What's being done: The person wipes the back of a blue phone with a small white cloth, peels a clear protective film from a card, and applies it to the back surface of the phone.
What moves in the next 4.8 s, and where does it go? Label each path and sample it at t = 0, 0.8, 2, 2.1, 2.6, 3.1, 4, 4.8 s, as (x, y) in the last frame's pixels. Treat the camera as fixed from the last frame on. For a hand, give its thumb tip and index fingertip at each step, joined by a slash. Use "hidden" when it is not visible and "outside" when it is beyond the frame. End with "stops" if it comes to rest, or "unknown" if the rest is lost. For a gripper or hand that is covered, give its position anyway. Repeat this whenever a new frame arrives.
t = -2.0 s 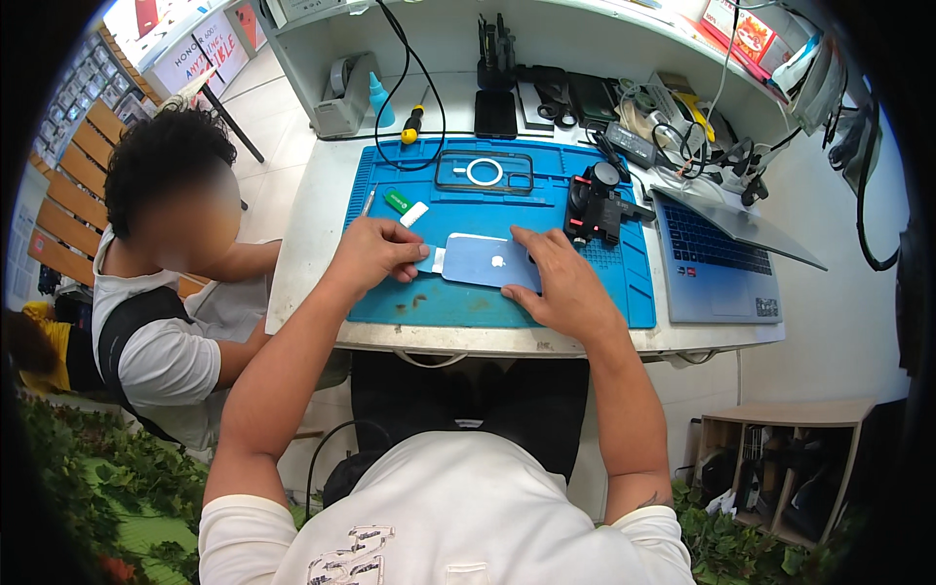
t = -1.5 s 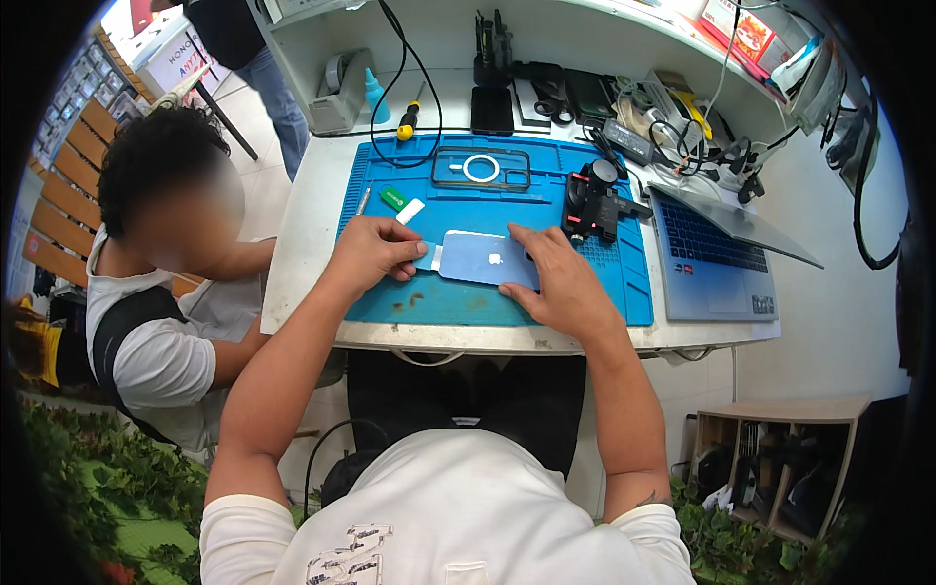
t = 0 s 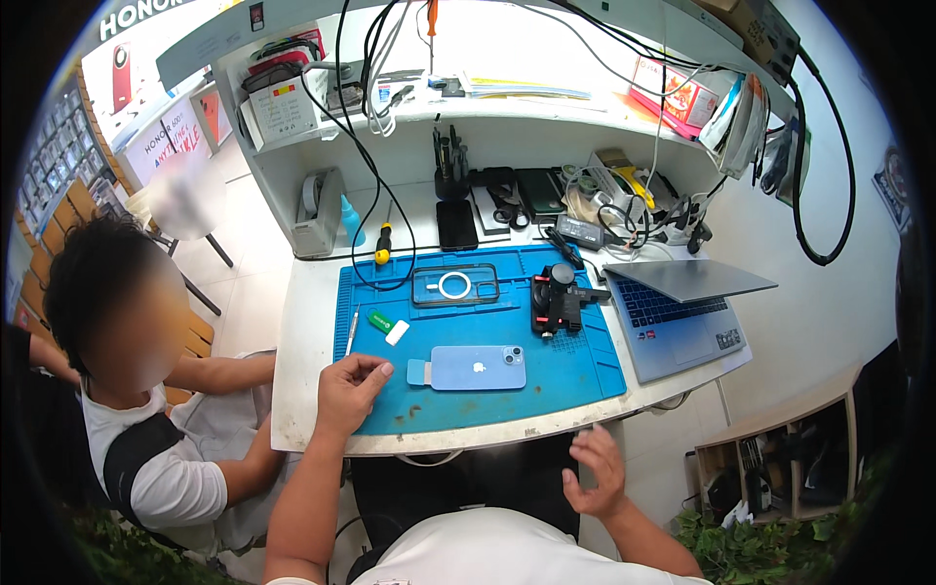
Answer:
glossy black film sheet with logo: hidden hidden (281, 70) (279, 69) (272, 73) (274, 68) (379, 415) (372, 396)
left hand: (388, 367)/(386, 369) (383, 372)/(379, 371) (266, 85)/(260, 73) (261, 82)/(256, 71) (259, 78)/(254, 71) (256, 86)/(252, 81) (404, 375)/(398, 378) (403, 357)/(389, 363)
right hand: (568, 470)/(573, 449) (511, 442)/(527, 404) (535, 410)/(537, 406) (535, 409)/(536, 404) (534, 405)/(535, 401) (533, 405)/(534, 399) (420, 349)/(420, 336) (424, 333)/(423, 321)

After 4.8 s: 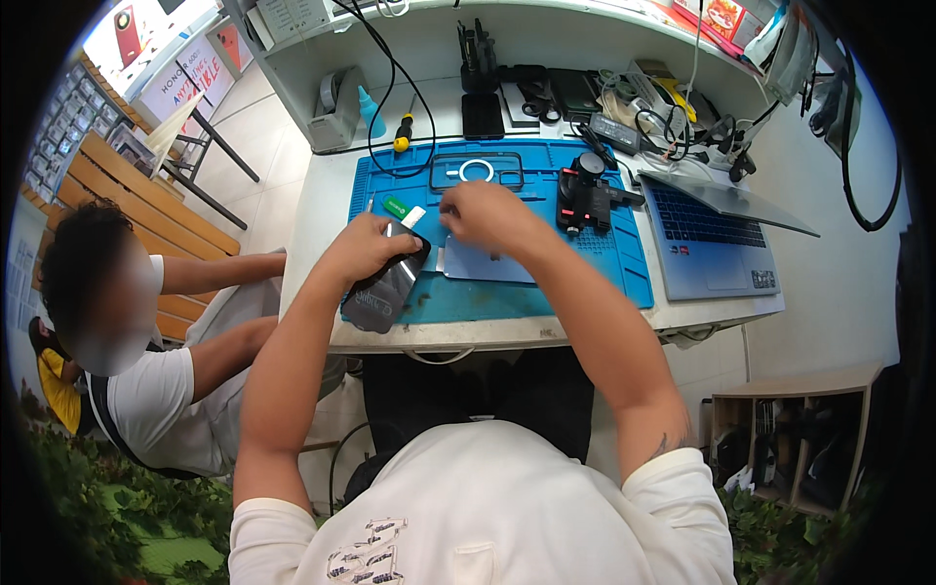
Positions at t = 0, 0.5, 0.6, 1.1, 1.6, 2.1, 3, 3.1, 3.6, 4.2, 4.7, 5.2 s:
left hand: (419, 244)/(405, 252) (431, 245)/(420, 244) (432, 245)/(421, 245) (433, 245)/(426, 247) (433, 245)/(419, 247) (441, 240)/(420, 242) (435, 241)/(425, 242) (434, 241)/(424, 242) (433, 244)/(424, 244) (433, 245)/(423, 247) (429, 254)/(419, 250) (427, 252)/(411, 252)
right hand: (445, 222)/(445, 210) (456, 305)/(441, 270) (461, 307)/(441, 273) (459, 299)/(437, 270) (456, 298)/(437, 271) (455, 299)/(443, 281) (457, 299)/(438, 273) (456, 299)/(437, 272) (456, 298)/(437, 272) (454, 301)/(437, 273) (456, 306)/(439, 276) (472, 282)/(456, 237)

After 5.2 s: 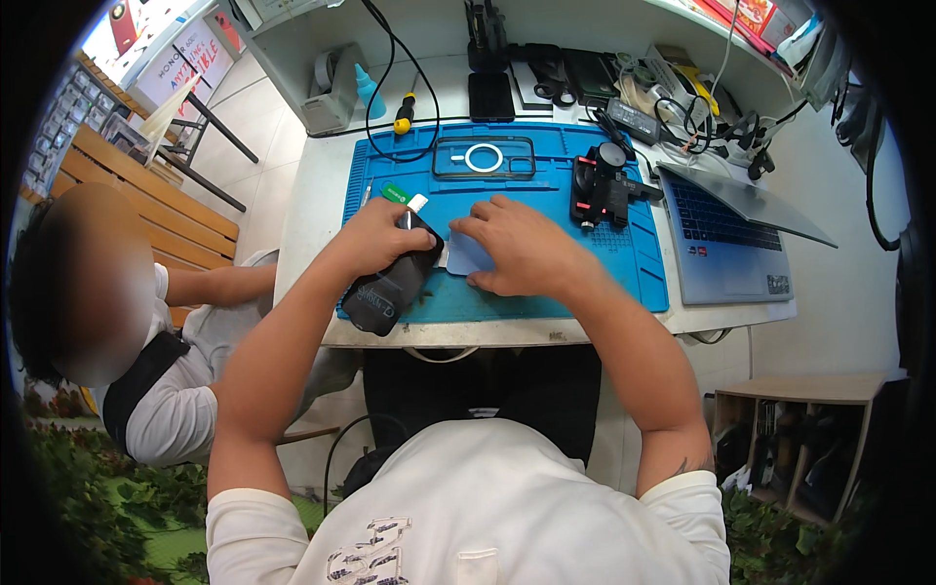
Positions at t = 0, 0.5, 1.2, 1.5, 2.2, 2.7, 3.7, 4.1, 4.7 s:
blue iPhone: (483, 256) (502, 254) (499, 255) (497, 255) (494, 257) (494, 257) (492, 262) stops
right hand: (477, 277)/(460, 227) (447, 239)/(470, 208) (441, 240)/(470, 200) (439, 238)/(467, 199) (436, 236)/(465, 201) (437, 237)/(463, 201) (443, 232)/(462, 203) (438, 230)/(462, 205) (440, 228)/(463, 211)

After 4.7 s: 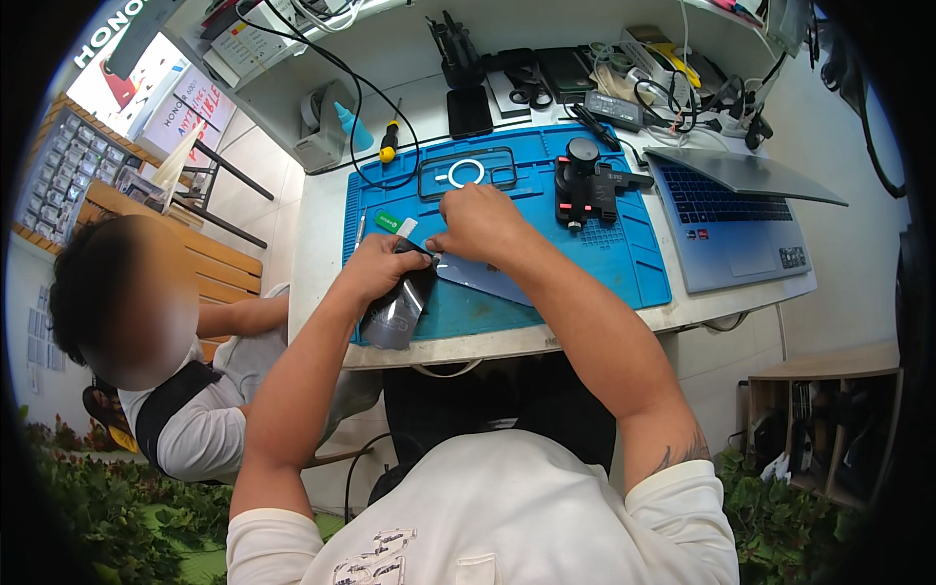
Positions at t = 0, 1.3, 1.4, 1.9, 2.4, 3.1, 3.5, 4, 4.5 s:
blue iPhone: (484, 278) (491, 270) (491, 270) (491, 270) (477, 262) stops
glossy black film sheet with logo: (396, 303) (393, 298) (392, 299) (392, 296) (392, 299) (392, 299) (385, 294) stops
left hand: (427, 261)/(422, 265) (433, 262)/(411, 257) (432, 261)/(407, 254) (433, 267)/(407, 266) (434, 265)/(424, 265) (436, 262)/(427, 263) (434, 269)/(423, 263) (434, 275)/(427, 263) (434, 280)/(428, 267)
right hand: (434, 248)/(456, 228) (433, 247)/(425, 236) (433, 249)/(426, 238) (430, 230)/(429, 223) (466, 292)/(474, 240) (461, 288)/(474, 243) (461, 290)/(474, 246) (464, 288)/(468, 235) (467, 286)/(465, 231)

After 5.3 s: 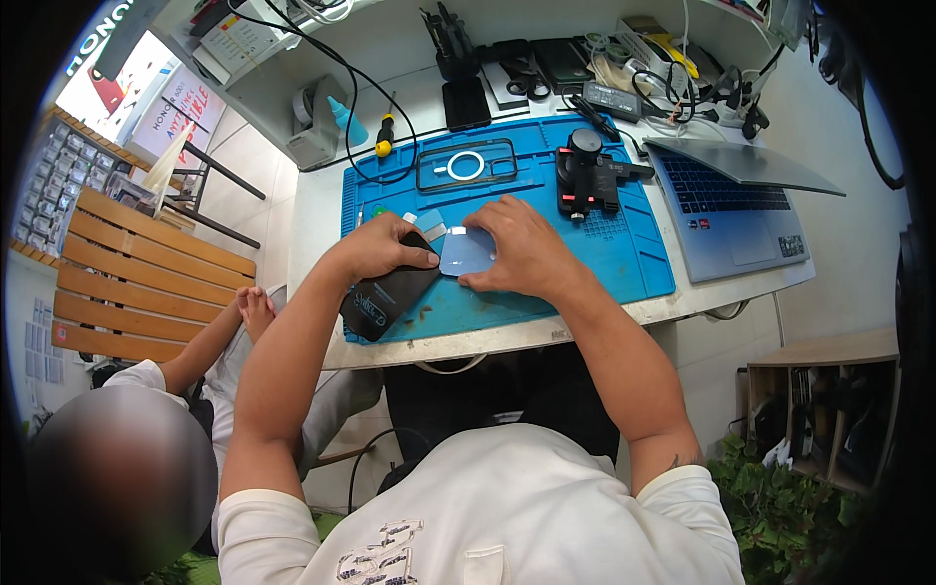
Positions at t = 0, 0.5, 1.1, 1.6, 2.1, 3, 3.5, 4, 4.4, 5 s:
blue iPhone: (477, 253) (476, 252) (477, 253) (483, 262) (505, 259) stops
glossy black film sheet with logo: (388, 291) (386, 293) (375, 284) (383, 213) (421, 186) (406, 200) stops
left hand: (436, 266)/(422, 262) (429, 262)/(422, 258) (403, 243)/(395, 237) (385, 189)/(397, 131) (429, 173)/(435, 112) (234, 106)/(231, 98) (218, 69)/(207, 61) (213, 67)/(210, 64) (222, 64)/(218, 69) (220, 76)/(225, 68)
right hand: (470, 278)/(471, 228) (470, 279)/(471, 227) (471, 280)/(469, 229) (491, 289)/(485, 250) outside (583, 281)/(593, 265) (592, 276)/(599, 261) stops

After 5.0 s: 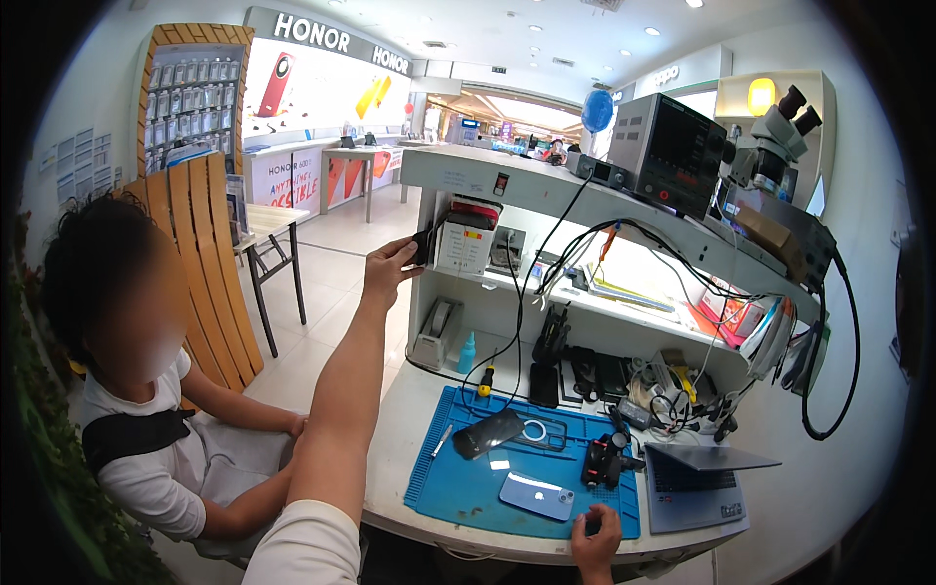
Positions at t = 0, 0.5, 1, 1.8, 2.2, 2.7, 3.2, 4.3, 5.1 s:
left hand: (414, 243)/(416, 238) (410, 244)/(402, 227) (411, 241)/(410, 234) (414, 242)/(412, 233) (426, 248)/(418, 233) (418, 244)/(411, 242) (419, 248)/(413, 242) (456, 228)/(458, 221) (460, 215)/(456, 209)

